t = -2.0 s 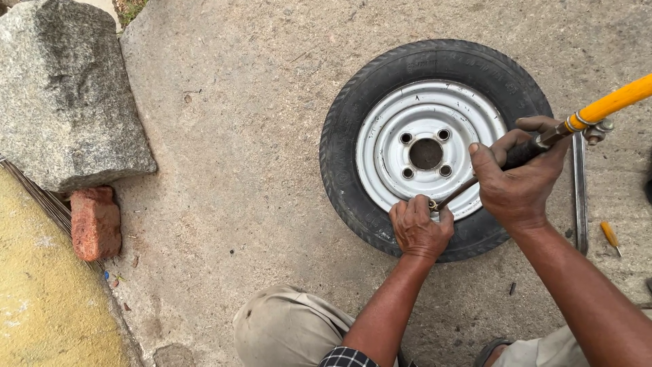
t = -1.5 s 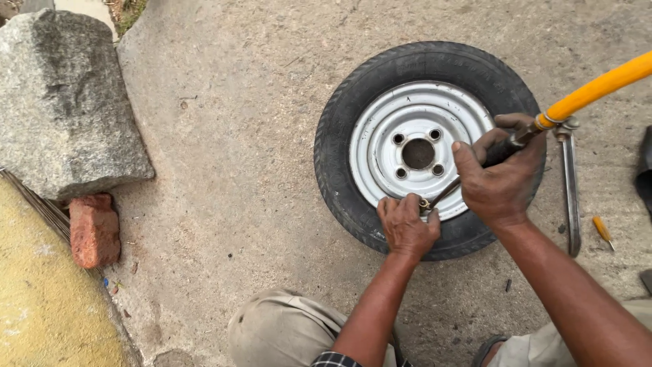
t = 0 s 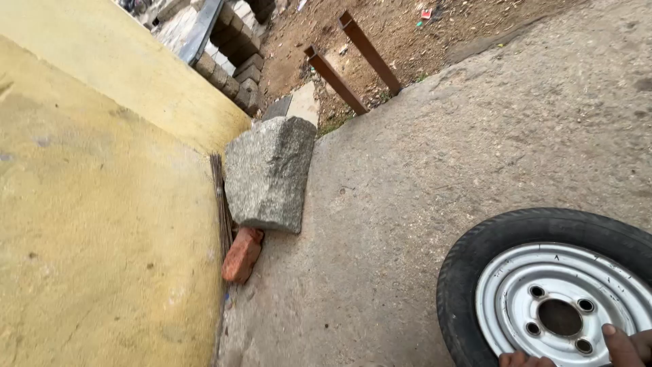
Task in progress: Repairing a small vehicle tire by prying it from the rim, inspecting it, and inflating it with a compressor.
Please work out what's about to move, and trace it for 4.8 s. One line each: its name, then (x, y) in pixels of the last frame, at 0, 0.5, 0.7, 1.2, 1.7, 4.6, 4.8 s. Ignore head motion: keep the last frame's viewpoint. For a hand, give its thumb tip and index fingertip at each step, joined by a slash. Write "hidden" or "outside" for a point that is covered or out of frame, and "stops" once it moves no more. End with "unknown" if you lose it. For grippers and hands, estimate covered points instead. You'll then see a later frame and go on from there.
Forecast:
left hand: (549, 366)/outside outside outside outside/(540, 363) (562, 364)/(544, 358) unknown

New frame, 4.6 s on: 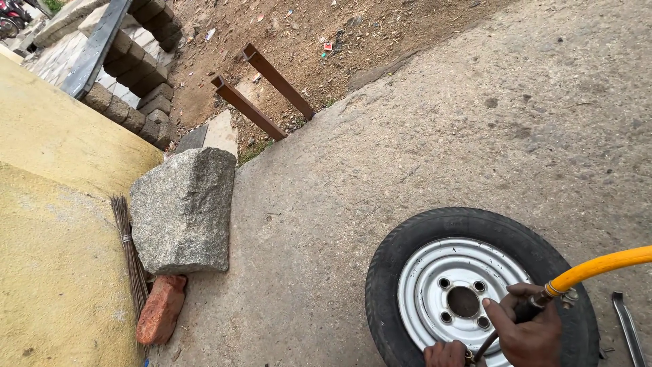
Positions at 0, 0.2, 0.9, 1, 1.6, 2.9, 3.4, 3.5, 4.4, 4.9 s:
right hand: (490, 303)/(513, 288) (491, 306)/(514, 292) (494, 309)/(519, 295) (495, 308)/(519, 294) (493, 310)/(514, 297) (489, 309)/(512, 295) (491, 308)/(512, 295) (504, 302)/(514, 297) stops

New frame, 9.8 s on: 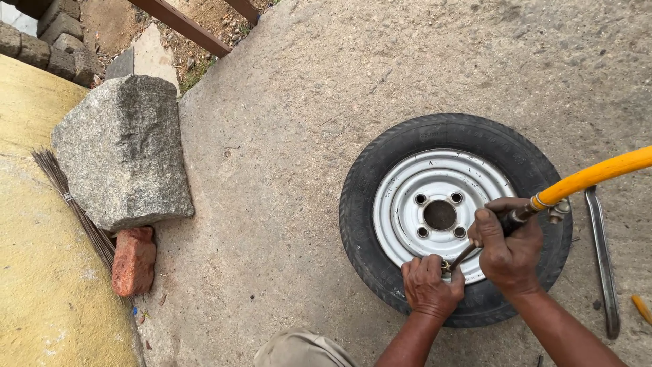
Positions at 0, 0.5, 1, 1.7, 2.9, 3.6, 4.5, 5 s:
yellow air hose with inflator nozzle: (523, 213) (527, 220) (530, 220) (528, 210) (505, 212) (509, 214) (474, 249) (501, 223)
left hand: (456, 270)/(443, 270) (454, 269)/(443, 269) (456, 271)/(443, 270) (459, 273)/(445, 273) (442, 269)/(433, 269) (443, 271)/(433, 271) (449, 272)/(431, 280) (448, 269)/(430, 279)
right hand: (481, 213)/(492, 207) (483, 219)/(491, 213) (486, 221)/(496, 213) (485, 212)/(495, 208) (470, 214)/(478, 207) (473, 217)/(481, 208) (483, 219)/(477, 229) (477, 214)/(480, 219)

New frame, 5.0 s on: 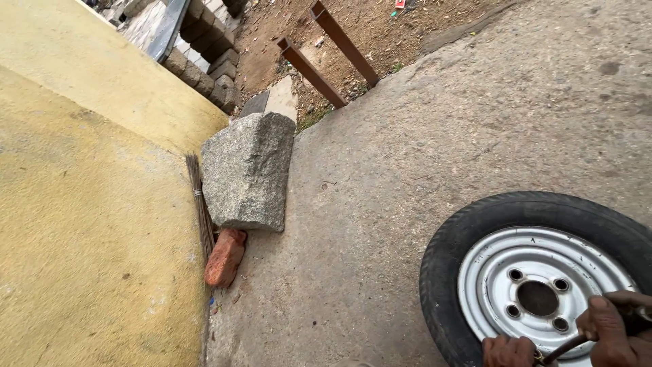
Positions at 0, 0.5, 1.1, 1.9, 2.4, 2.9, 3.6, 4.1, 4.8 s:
yellow air hose with inflator nozzle: (632, 318) outside outside outside outside outside outside outside outside
left hand: (550, 358)/(524, 363) (543, 366)/(529, 366) (549, 366)/(534, 365) (547, 362)/(531, 341) (555, 362)/(537, 355) (551, 356)/(532, 349) (535, 350)/(529, 347) (542, 352)/(537, 350) (545, 355)/(539, 358)
right hand: (598, 299)/(603, 307) (596, 302)/(598, 304) (599, 305)/(610, 308) (595, 296)/(604, 292) (603, 298)/(616, 293) (601, 292)/(613, 289) outside outside outside

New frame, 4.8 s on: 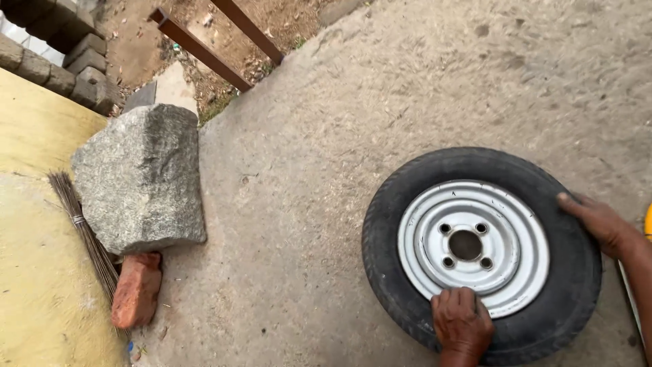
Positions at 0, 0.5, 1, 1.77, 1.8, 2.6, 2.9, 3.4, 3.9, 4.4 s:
black tire on silver rim: (476, 252) (469, 259) (469, 324) outside outside outside outside outside outside outside
left hand: (477, 306)/(473, 310) (463, 306)/(458, 316) (297, 251)/(295, 234) outside/(419, 324) outside/(423, 326) (458, 364)/(424, 317) (465, 357)/(430, 313) (453, 315)/(421, 283) (528, 343)/(443, 277) (523, 352)/(496, 284)
right hand: (555, 194)/(562, 200) (545, 209)/(556, 195) (546, 349)/(575, 280) outside outside outside/(597, 359) outside/(581, 362) (571, 320)/(561, 272) (574, 359)/(565, 283) (568, 362)/(588, 290)

